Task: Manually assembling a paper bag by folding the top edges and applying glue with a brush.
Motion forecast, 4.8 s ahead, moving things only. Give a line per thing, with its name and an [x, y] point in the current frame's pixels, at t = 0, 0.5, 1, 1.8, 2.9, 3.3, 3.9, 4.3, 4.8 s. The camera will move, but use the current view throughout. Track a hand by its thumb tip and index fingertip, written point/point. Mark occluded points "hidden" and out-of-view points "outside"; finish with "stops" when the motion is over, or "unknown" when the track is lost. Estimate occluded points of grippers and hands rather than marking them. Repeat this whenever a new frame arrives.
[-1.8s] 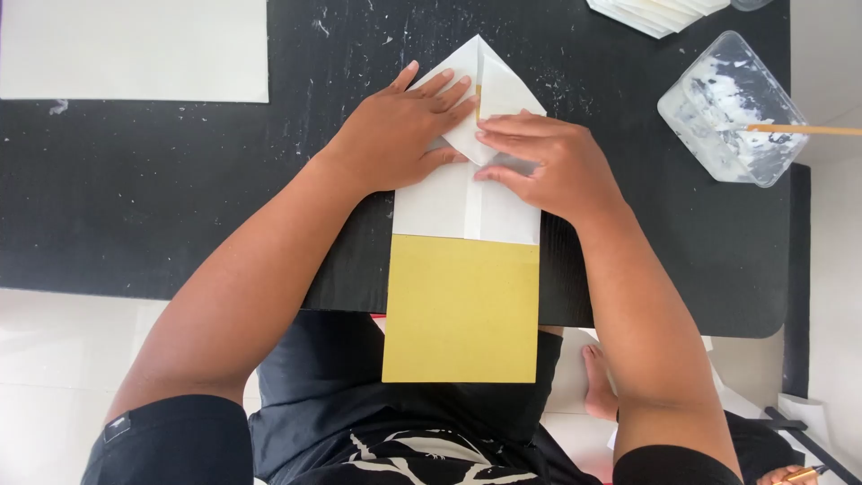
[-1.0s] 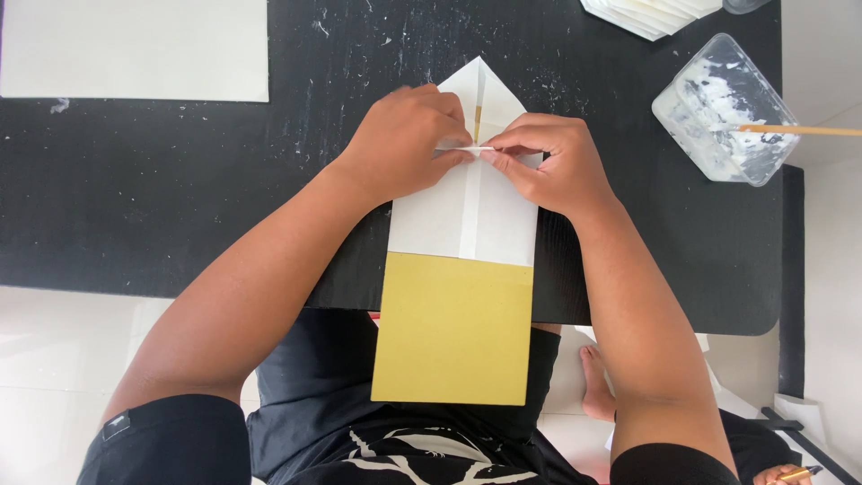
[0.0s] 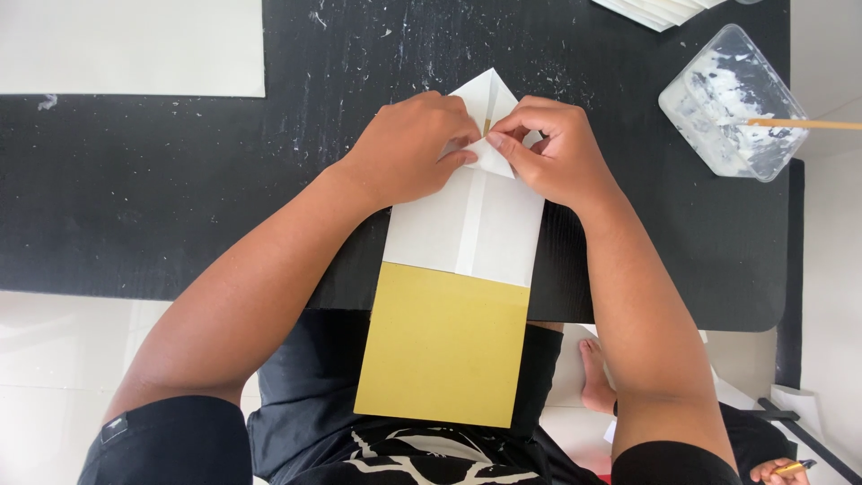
white and yellow paper bag: [457, 256] [459, 255] [459, 256] [458, 259] [506, 273] [506, 278] [501, 287] [506, 271] [506, 270]
left hand: [466, 155]/[471, 145] [460, 145]/[470, 137] [471, 154]/[462, 141] [477, 147]/[472, 112] [490, 124]/[488, 137] [495, 123]/[496, 129] [486, 140]/[482, 151] [507, 120]/[494, 75] [483, 125]/[499, 115]
right hand: [494, 134]/[486, 134] [478, 129]/[479, 130] [522, 122]/[525, 121] [503, 130]/[541, 139] [488, 173]/[506, 126] [482, 179]/[500, 131] [466, 191]/[494, 148] [487, 170]/[516, 129] [504, 153]/[532, 117]

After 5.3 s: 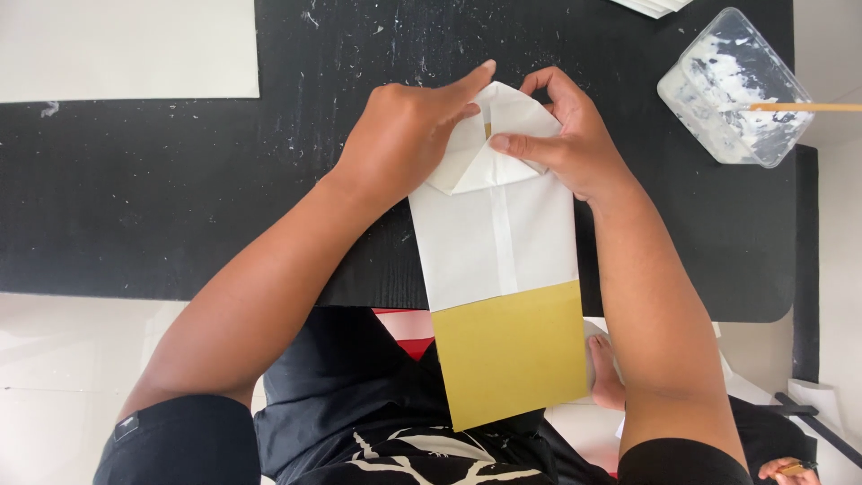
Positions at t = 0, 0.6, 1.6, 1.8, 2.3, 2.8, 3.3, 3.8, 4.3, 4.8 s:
white and yellow paper bag: [501, 259] [499, 261] [493, 253] [493, 255] [491, 256] [472, 257] [475, 256] [476, 253] [477, 252] [484, 230]
left hand: [463, 115]/[486, 70] [486, 123]/[503, 125] [491, 137]/[487, 102] [491, 137]/[489, 93] [472, 80]/[482, 114] [486, 121]/[473, 96] [495, 122]/[478, 97] [471, 88]/[477, 106] [486, 121]/[480, 101] [493, 172]/[490, 69]
right hand: [494, 141]/[525, 107] [495, 142]/[525, 102] [527, 117]/[539, 88] [498, 128]/[532, 93] [497, 124]/[540, 89] [496, 122]/[528, 72] [502, 118]/[538, 68] [500, 116]/[528, 81] [498, 116]/[526, 81] [589, 62]/[569, 63]

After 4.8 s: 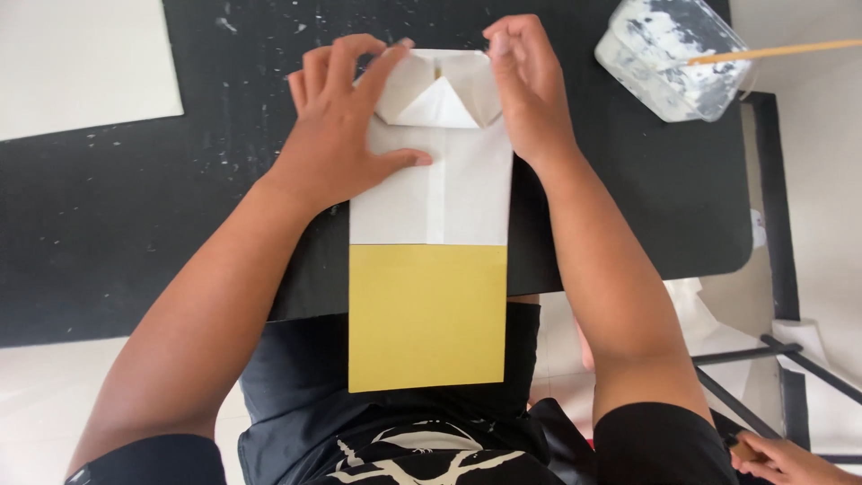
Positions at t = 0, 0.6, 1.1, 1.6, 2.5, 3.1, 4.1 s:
white and yellow paper bag: [430, 222] [424, 212] [427, 208] stops
wooden glue brush: [768, 53] [768, 53] [792, 29] outside outside [717, 5] outside
left hand: [432, 162]/[409, 57] [415, 139]/[398, 70] [412, 145]/[402, 80] stops
right hand: [501, 38]/[488, 41] outside [840, 27]/[827, 30] [778, 19]/outside [763, 13]/outside [763, 11]/outside [771, 1]/outside

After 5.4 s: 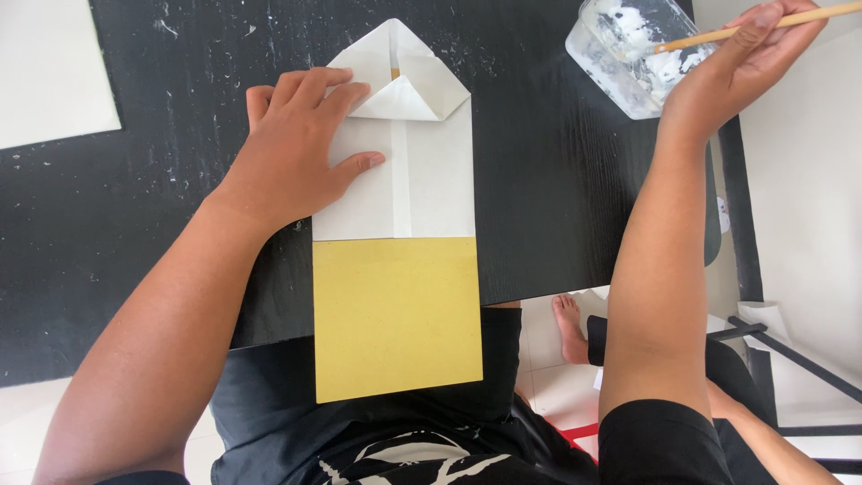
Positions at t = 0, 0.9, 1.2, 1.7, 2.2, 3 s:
wooden glue brush: [748, 28] [704, 30] [678, 33] [689, 35] [687, 38] hidden
right hand: [770, 20]/[773, 3] [743, 13]/outside [736, 11]/outside [757, 24]/[742, 16] [737, 16]/[720, 16] [715, 30]/[707, 55]

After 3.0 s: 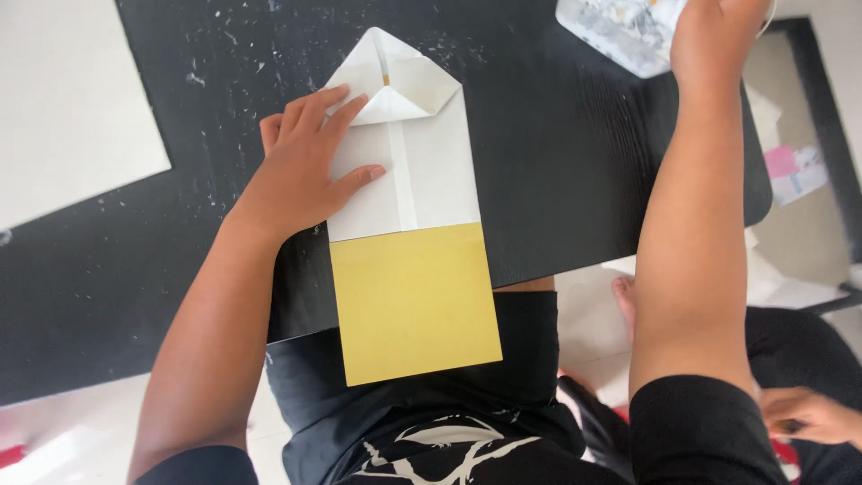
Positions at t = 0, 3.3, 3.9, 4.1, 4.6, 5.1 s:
left hand: [374, 167]/[364, 98] [360, 155]/[357, 103] stops

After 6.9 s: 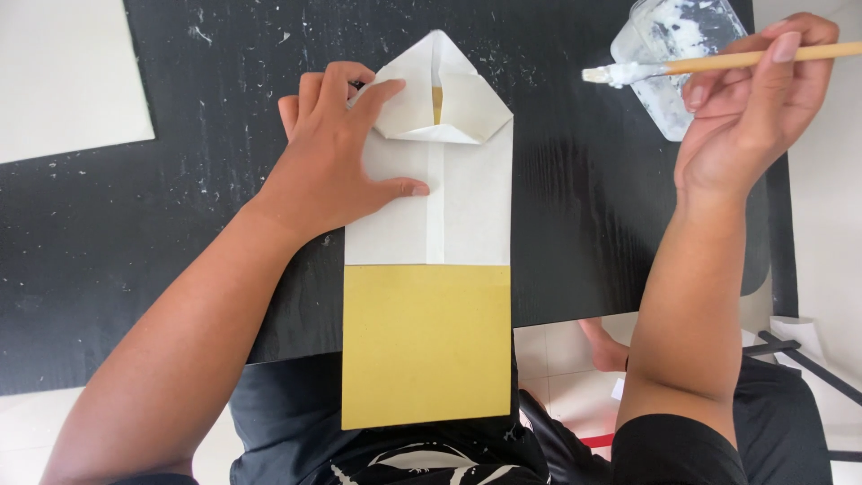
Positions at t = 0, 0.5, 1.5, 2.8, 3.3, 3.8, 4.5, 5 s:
wooden glue brush: [741, 59] [713, 62] [619, 120] [627, 134] [639, 132] [657, 144] [639, 136] [652, 146]
left hand: [424, 193]/[398, 89] [433, 195]/[458, 166] [413, 237]/[451, 184] [409, 240]/[455, 191] [397, 176]/[401, 163] [393, 177]/[422, 139] [380, 178]/[423, 124] [367, 177]/[424, 119]
right hand: [785, 39]/[763, 48] [680, 56]/[675, 55] [526, 133]/[530, 129] [523, 151]/[528, 150] [527, 159]/[535, 159] [537, 165]/[545, 165] [533, 147]/[541, 143] [537, 167]/[542, 166]

